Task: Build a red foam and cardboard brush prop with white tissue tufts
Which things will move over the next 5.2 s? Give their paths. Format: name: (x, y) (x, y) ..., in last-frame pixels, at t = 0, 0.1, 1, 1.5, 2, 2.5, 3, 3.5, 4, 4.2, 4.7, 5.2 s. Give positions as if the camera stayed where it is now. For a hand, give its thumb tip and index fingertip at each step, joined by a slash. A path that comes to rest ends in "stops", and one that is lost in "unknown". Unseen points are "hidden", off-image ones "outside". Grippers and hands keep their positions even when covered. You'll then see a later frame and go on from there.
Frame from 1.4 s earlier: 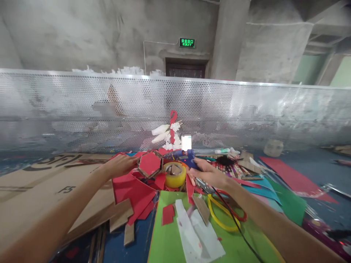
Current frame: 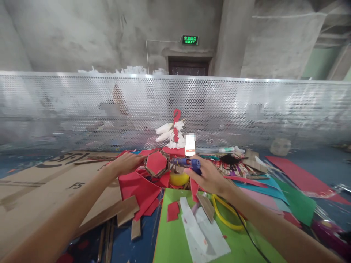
blue hot glue gun: (191, 164) (192, 164) (191, 163) (189, 168) (189, 169) (189, 169) (187, 173) (188, 172) (193, 161) (190, 161) (188, 163) (188, 163)
right hand: (185, 169)/(190, 169) (186, 170)/(189, 169) (185, 168)/(190, 169) (183, 174)/(189, 173) (183, 175)/(190, 176) (184, 174)/(188, 174) (181, 179)/(184, 175) (183, 178)/(188, 176) (187, 165)/(191, 166) (185, 165)/(188, 166) (182, 168)/(188, 169) (183, 169)/(188, 169)

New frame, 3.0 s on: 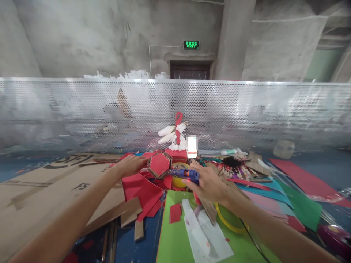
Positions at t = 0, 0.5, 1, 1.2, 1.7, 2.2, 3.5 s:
blue hot glue gun: (189, 175) (190, 174) (195, 163) (192, 163) (190, 165) (190, 165) (195, 160)
right hand: (184, 180)/(186, 177) (185, 180)/(190, 178) (190, 167)/(194, 168) (187, 167)/(190, 168) (185, 170)/(190, 171) (185, 171)/(190, 171) (190, 166)/(191, 163)

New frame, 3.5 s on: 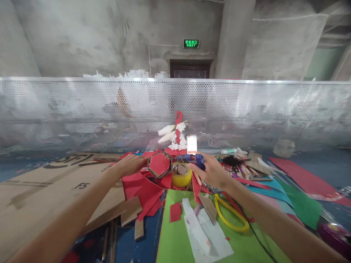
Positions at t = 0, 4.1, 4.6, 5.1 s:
red hexagonal foam and cardboard brush prop: (160, 164) (149, 163) (154, 155) (154, 155)
blue hot glue gun: (195, 159) (193, 171) (207, 165) (194, 174)
left hand: (145, 164)/(149, 165) (140, 170)/(141, 165) unknown
right hand: (190, 165)/(191, 163) (192, 177)/(189, 161) (207, 172)/(202, 153) (198, 187)/(193, 171)

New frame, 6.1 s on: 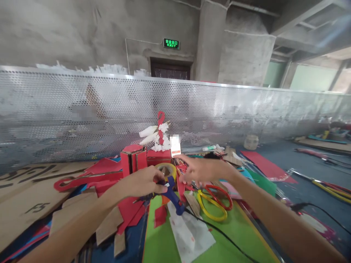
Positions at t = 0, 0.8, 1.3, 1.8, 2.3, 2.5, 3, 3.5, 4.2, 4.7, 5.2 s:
blue hot glue gun: (171, 191) (169, 194) (169, 193) (170, 190) (171, 187) (171, 187) (171, 187) (172, 184) (168, 174) (176, 151) (185, 145)
long translucent glue stick: hidden hidden (201, 149) (210, 150) (214, 156) (213, 156) (209, 155) (211, 158) (222, 157) (213, 141) (231, 154)
left hand: (167, 190)/(164, 190) (164, 193)/(163, 185) (164, 193)/(163, 185) (166, 188)/(164, 184) (167, 186)/(165, 184) (168, 187)/(166, 185) (167, 187)/(165, 187) (167, 184)/(166, 183) (165, 179)/(164, 178) (116, 162)/(118, 156) (123, 168)/(123, 169)
right hand: (179, 179)/(175, 159) (189, 151)/(189, 147) (202, 142)/(199, 141) (194, 148)/(188, 150) (185, 168)/(177, 172) (183, 170)/(174, 174) (181, 171)/(174, 176) (178, 171)/(171, 169) (164, 185)/(172, 192) (175, 156)/(180, 167) (182, 150)/(185, 162)

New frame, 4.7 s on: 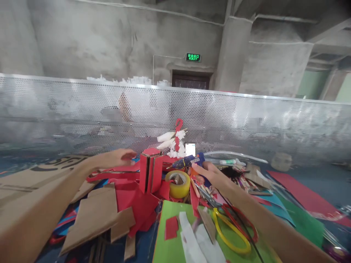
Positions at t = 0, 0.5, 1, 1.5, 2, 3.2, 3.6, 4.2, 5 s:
red hexagonal foam and cardboard brush prop: (151, 170) (155, 168) (159, 171) (159, 171) (159, 172) (159, 171) (158, 171) (158, 170) (157, 169)
blue hot glue gun: (194, 160) (204, 155) (197, 172) (196, 173) (196, 171) (190, 184) (193, 179) (196, 172) (197, 165)
long translucent glue stick: (236, 154) (260, 171) (270, 195) (268, 192) (267, 198) (263, 205) (263, 192) (262, 174) (250, 160)
left hand: (136, 162)/(138, 157) (141, 169)/(141, 170) (144, 169)/(145, 169) (143, 170)/(144, 170) (143, 170)/(143, 171) stops
right hand: (192, 165)/(197, 178) (200, 159)/(202, 172) (193, 176)/(198, 179) (191, 178)/(197, 181) (192, 175)/(196, 177) (186, 192)/(191, 188) unknown

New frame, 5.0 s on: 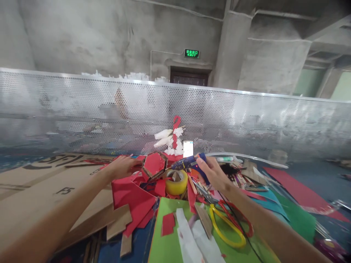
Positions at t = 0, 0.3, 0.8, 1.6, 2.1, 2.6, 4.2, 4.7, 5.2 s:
blue hot glue gun: (194, 162) (188, 167) (189, 168) (191, 163) (188, 164) (189, 163) (200, 172) (194, 176) (194, 176)
small brown cardboard piece: (204, 219) (204, 219) (204, 219) (204, 219) (204, 219) (204, 219) (204, 219) (205, 216) (201, 227)
long translucent glue stick: (247, 156) (259, 166) (260, 177) (258, 191) (253, 186) (253, 170) (228, 168) (221, 170) (221, 170)
right hand: (197, 159)/(195, 170) (186, 168)/(194, 176) (186, 170)/(194, 175) (189, 166)/(194, 169) (184, 166)/(190, 171) (185, 166)/(195, 171) (199, 183)/(210, 185) (207, 215)/(209, 199) (206, 229)/(200, 211)

